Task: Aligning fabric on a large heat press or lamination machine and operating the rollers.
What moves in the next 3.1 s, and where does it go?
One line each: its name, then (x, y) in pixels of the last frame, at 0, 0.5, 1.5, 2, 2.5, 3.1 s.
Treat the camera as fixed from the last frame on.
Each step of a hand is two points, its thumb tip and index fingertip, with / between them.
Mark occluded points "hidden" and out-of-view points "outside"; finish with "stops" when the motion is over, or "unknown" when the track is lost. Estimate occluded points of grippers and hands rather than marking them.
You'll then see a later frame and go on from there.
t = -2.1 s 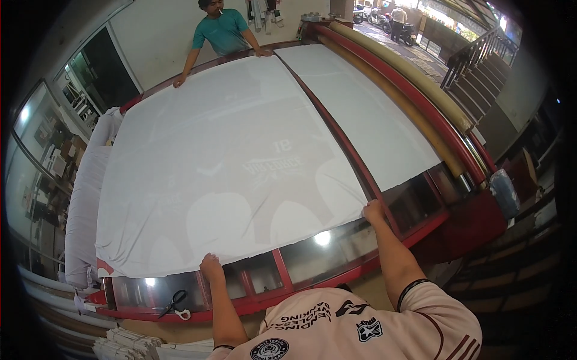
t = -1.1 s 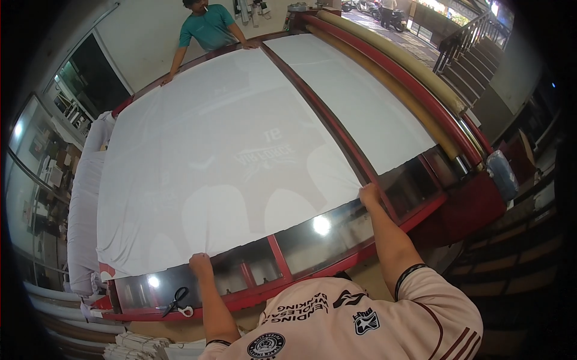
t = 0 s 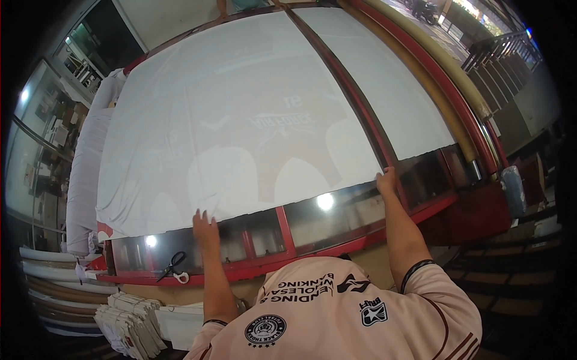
left hand: (210, 221)/(203, 216) (259, 226)/(247, 211) unknown
right hand: (376, 173)/(384, 168) (352, 192)/(361, 176) (356, 209)/(370, 187) unknown

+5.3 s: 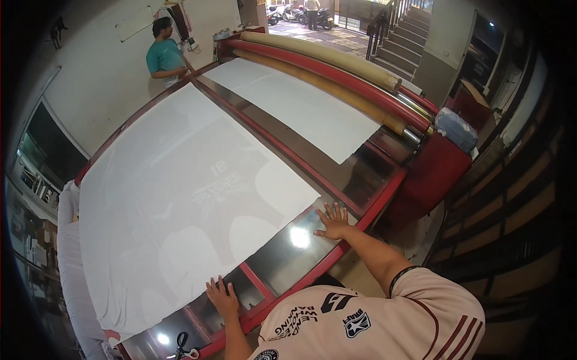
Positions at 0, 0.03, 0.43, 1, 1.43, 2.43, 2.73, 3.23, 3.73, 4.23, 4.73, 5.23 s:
narrow white fabric sheet: (298, 103) (298, 103) (298, 103) (298, 103) (298, 103) (298, 103) (298, 103) (298, 103) (298, 103) (310, 95) (319, 85) (340, 68)

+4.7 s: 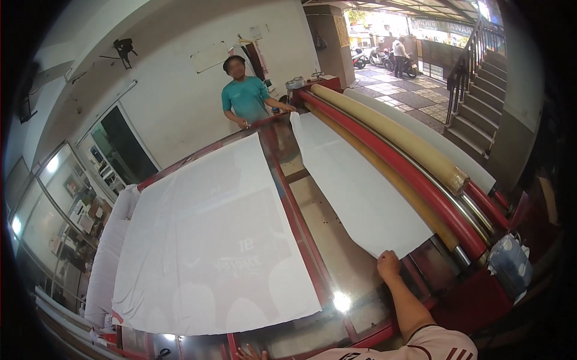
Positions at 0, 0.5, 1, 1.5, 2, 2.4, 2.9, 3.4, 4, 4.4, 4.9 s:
narrow white fabric sheet: (361, 184) (369, 188) (369, 188) (369, 188) (369, 188) (369, 188) (369, 170) (371, 174) (366, 177) stops
right hand: (383, 256)/(383, 257) (379, 271)/(386, 261) (376, 280)/(381, 272) (376, 279)/(381, 272) (377, 276)/(381, 269) (363, 238)/(363, 227) (392, 201)/(400, 200) (395, 238)/(400, 235) (372, 272)/(379, 259) (371, 284)/(379, 269) (349, 329)/(368, 311)

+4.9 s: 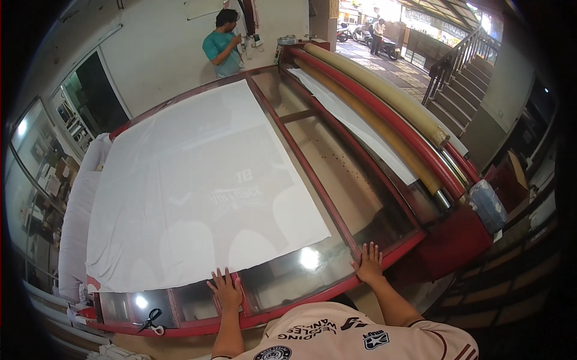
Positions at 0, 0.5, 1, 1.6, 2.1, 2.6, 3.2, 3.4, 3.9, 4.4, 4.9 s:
large white fabric sheet over printed paper: (203, 189) (203, 189) (203, 189) (203, 189) (203, 189) (203, 189) (203, 189) (203, 189) (203, 189) (205, 189) (213, 184)

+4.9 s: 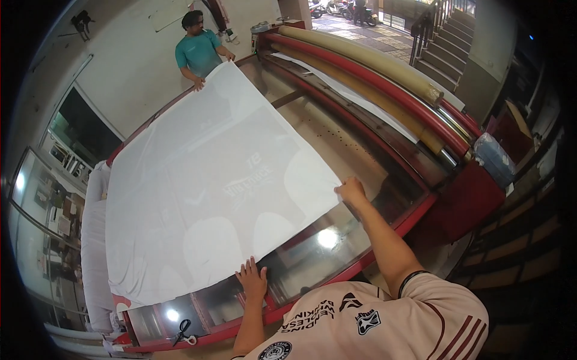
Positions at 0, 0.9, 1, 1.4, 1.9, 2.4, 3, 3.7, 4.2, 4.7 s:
large white fabric sheet over printed paper: (216, 184) (289, 133) (290, 133) (292, 134) (294, 133) (296, 133) (303, 130) stops
left hand: (265, 267)/(253, 259) (328, 226)/(314, 215) stops
right hand: (336, 190)/(341, 188) (401, 148)/(402, 149) (400, 150)/(401, 150) (378, 148)/(387, 137) unknown

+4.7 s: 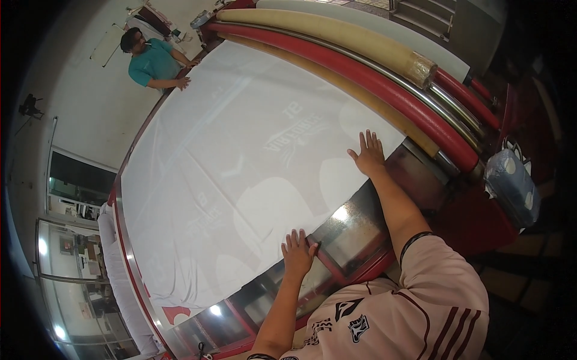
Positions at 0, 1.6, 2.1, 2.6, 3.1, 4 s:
long tan cardboard tube: (335, 31) (335, 31) (335, 31) (335, 31) (332, 29) (284, 32)
left hand: (316, 244)/(300, 230) (311, 246)/(293, 235) (313, 245)/(294, 233) (294, 258)/(275, 249) (284, 294)/(265, 288) (275, 346)/(262, 347)

